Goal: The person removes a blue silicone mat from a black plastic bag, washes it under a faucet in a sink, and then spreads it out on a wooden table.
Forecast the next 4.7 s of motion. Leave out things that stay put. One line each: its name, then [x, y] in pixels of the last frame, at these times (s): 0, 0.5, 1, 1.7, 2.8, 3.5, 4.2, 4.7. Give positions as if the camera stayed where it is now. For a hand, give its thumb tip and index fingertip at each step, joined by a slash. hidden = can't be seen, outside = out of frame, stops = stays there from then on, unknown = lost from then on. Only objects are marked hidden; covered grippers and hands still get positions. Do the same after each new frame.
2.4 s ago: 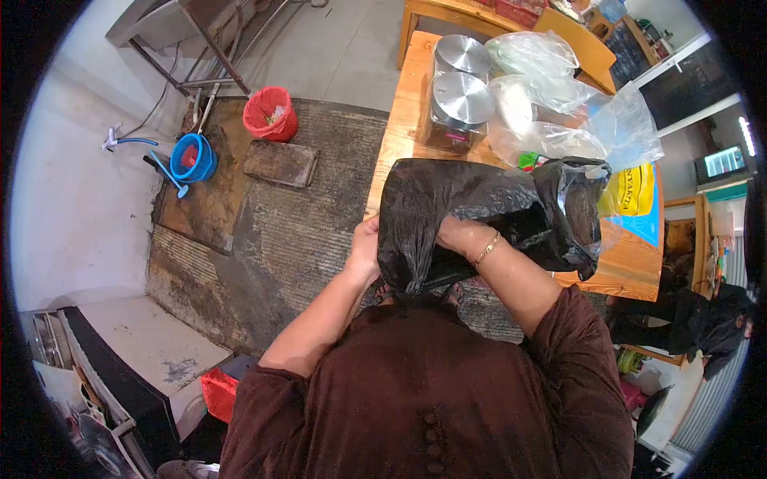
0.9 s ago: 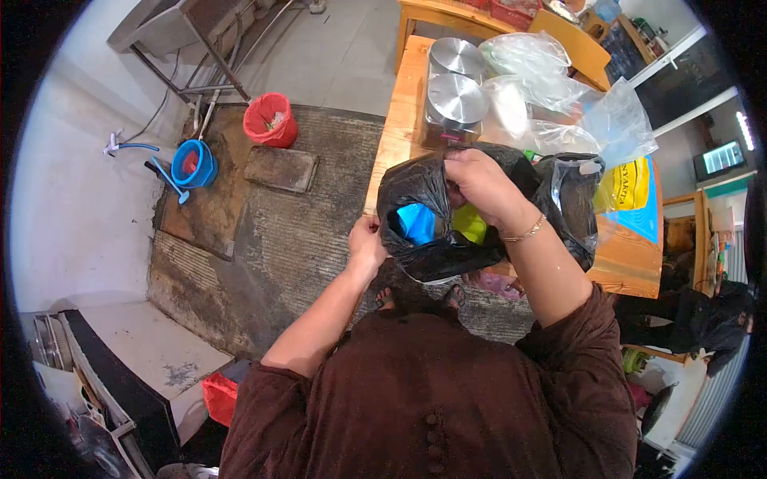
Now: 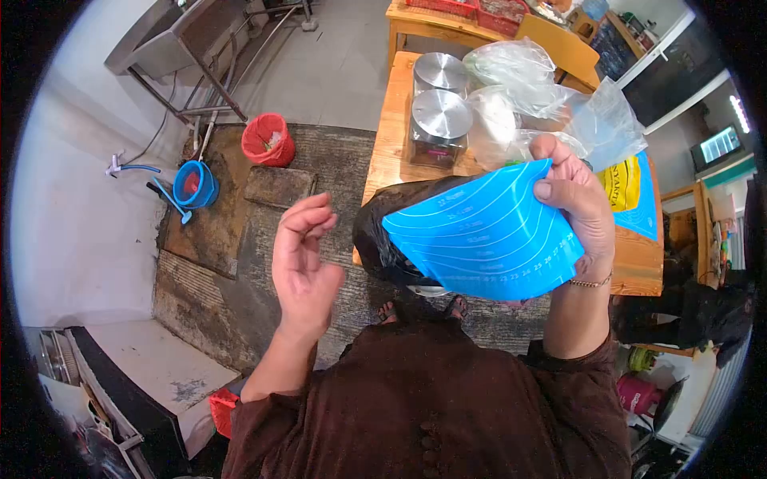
small blue silicone mat: [489, 235] [377, 227] [232, 270] [325, 297] [383, 325] [331, 298] [348, 297] [347, 294]
black plastic bag: [389, 228] [389, 228] [389, 228] [433, 217] [449, 218] [450, 216] [456, 215] [450, 214]
wooden rolling pin: hidden hidden hidden hidden hidden [419, 207] [563, 195] [651, 267]
left hand: [345, 249]/[317, 200] [333, 294]/[322, 237] [211, 254]/[211, 245] [321, 276]/[316, 269] [451, 289]/[449, 244] [363, 227]/[359, 217] [371, 250]/[380, 226] [386, 260]/[376, 229]
right hand: [539, 183]/[535, 147] [430, 153]/[395, 98] [436, 252]/[432, 248] [398, 218]/[401, 215] [411, 206]/[414, 203] [430, 196]/[432, 198] [580, 178]/[579, 168] unknown

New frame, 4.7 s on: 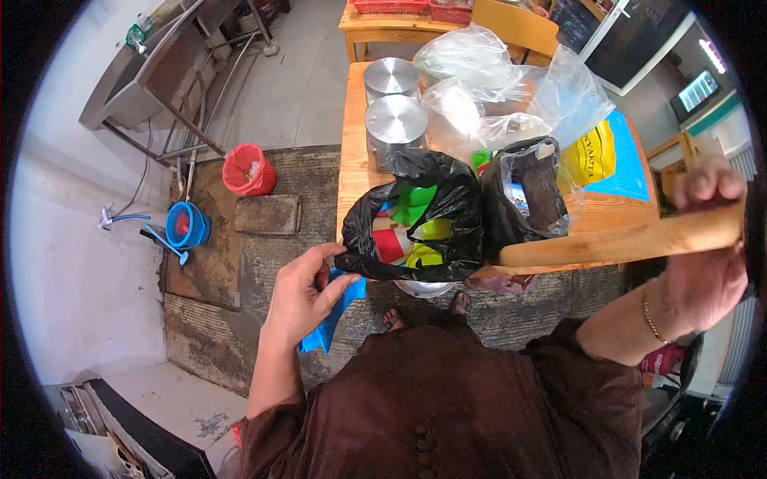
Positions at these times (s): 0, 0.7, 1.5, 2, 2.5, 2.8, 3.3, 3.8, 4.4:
small blue silicone mat: [336, 311] [339, 327] [357, 363] [361, 371] [370, 378] [368, 387] [334, 406] [285, 445] [293, 437]
wooden rolling pin: [623, 242] [653, 184] [572, 117] [565, 126] [566, 125] hidden hidden hidden hidden
left hand: [354, 275]/[339, 248] [326, 289]/[294, 249] [295, 354]/[251, 367] [300, 360]/[261, 371] [309, 379]/[276, 391] [309, 391]/[286, 400] [285, 408]/[264, 410] [247, 443]/[234, 443] [253, 437]/[246, 437]

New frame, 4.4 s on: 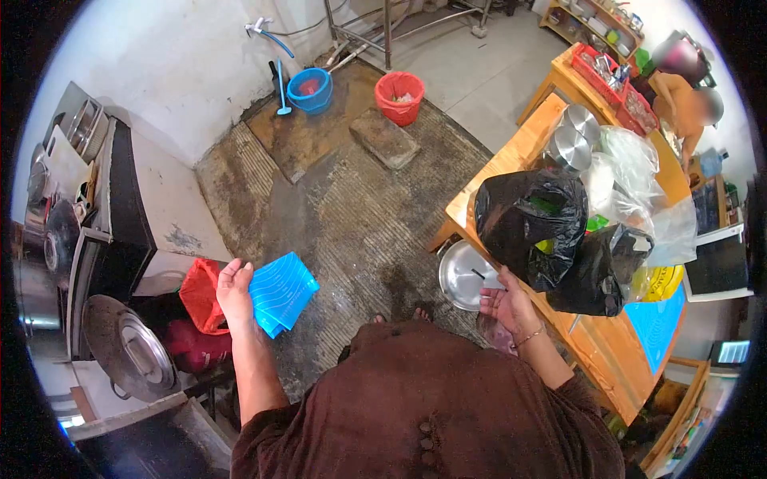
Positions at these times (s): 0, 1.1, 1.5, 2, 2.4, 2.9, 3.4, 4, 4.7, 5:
small blue silicone mat: [282, 293] [282, 187] [275, 180] [280, 180] [299, 159] [353, 118] [397, 71] [433, 61] [486, 56] [499, 43]
black plastic bag: [531, 225] [531, 225] [525, 209] [535, 202] [551, 195] stops
left hand: [248, 260]/[238, 256] [271, 156]/[263, 149] [272, 151]/[266, 143] [274, 151]/[267, 142] [289, 130]/[281, 123] [352, 87]/[347, 86] [395, 55]/[396, 56] [440, 63]/[444, 75] [487, 36]/[488, 41] [509, 35]/[508, 46]
right hand: [502, 268]/[489, 276] [562, 222]/[550, 222] [520, 243]/[520, 238] [476, 211]/[491, 195] [465, 192]/[475, 186] [432, 136]/[427, 140] [407, 65]/[406, 70] [432, 64]/[446, 59] [513, 73]/[510, 80] [497, 30]/[506, 45]

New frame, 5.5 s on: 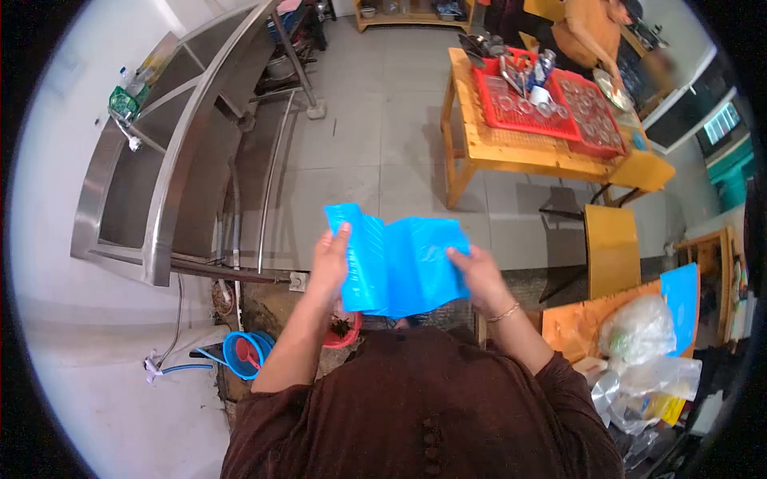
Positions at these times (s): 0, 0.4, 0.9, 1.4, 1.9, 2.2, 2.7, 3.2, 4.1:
small blue silicone mat: [401, 266] [394, 205] [338, 91] [254, 88] [186, 85] [177, 72] [146, 64] [131, 97] [158, 172]
left hand: [345, 222]/[359, 229] [313, 231]/[302, 223] [344, 114]/[343, 100] [257, 99]/[259, 88] [185, 80]/[187, 83] [170, 62]/[173, 64] [96, 84]/[103, 78] [105, 130]/[97, 145] [144, 183]/[142, 190]
right hand: [449, 248]/[444, 251] [449, 152]/[442, 154] [346, 93]/[342, 105] [249, 88]/[252, 83] [187, 73]/[182, 71] [174, 61]/[167, 66] [167, 54]/[161, 64] [113, 92]/[125, 85] [159, 162]/[168, 156]

